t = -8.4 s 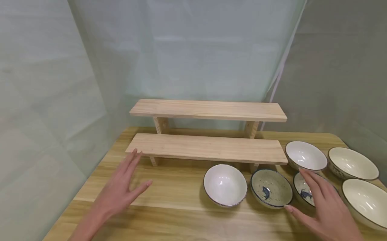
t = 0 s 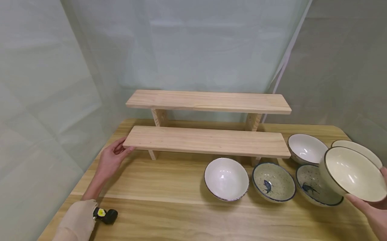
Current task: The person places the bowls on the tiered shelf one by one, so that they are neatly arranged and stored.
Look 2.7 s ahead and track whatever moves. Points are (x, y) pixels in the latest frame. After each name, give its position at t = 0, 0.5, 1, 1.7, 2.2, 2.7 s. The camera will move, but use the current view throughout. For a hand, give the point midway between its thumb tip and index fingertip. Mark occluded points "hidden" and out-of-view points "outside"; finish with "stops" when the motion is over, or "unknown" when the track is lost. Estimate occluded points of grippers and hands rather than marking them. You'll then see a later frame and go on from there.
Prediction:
cream bowl with dark rim: (353, 175) (343, 167) (336, 163) (324, 156) (314, 152) hidden
right hand: (358, 180) (349, 172) (343, 170) (330, 165) (320, 160) unknown

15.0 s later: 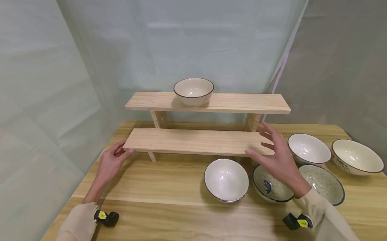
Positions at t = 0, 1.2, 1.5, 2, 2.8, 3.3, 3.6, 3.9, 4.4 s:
right hand: (249, 136) (274, 158) (281, 162) (298, 166) (314, 172) (322, 177) (325, 180) (324, 182) (321, 185)

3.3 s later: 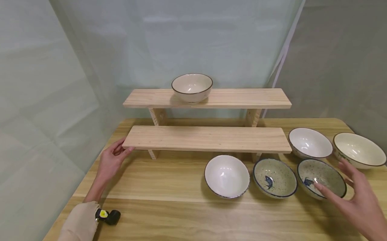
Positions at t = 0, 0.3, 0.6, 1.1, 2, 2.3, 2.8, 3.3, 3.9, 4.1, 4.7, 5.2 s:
speckled gray bowl with blue fish: (322, 179) (322, 179) (322, 179) (322, 179) (321, 180) (321, 180) (322, 179) (323, 180) (327, 178) (328, 176) (327, 171) (323, 165)
right hand: (324, 172) (326, 175) (326, 177) (323, 180) (322, 179) (322, 180) (323, 180) (326, 180) (331, 178) (332, 178) (330, 174) (326, 167)

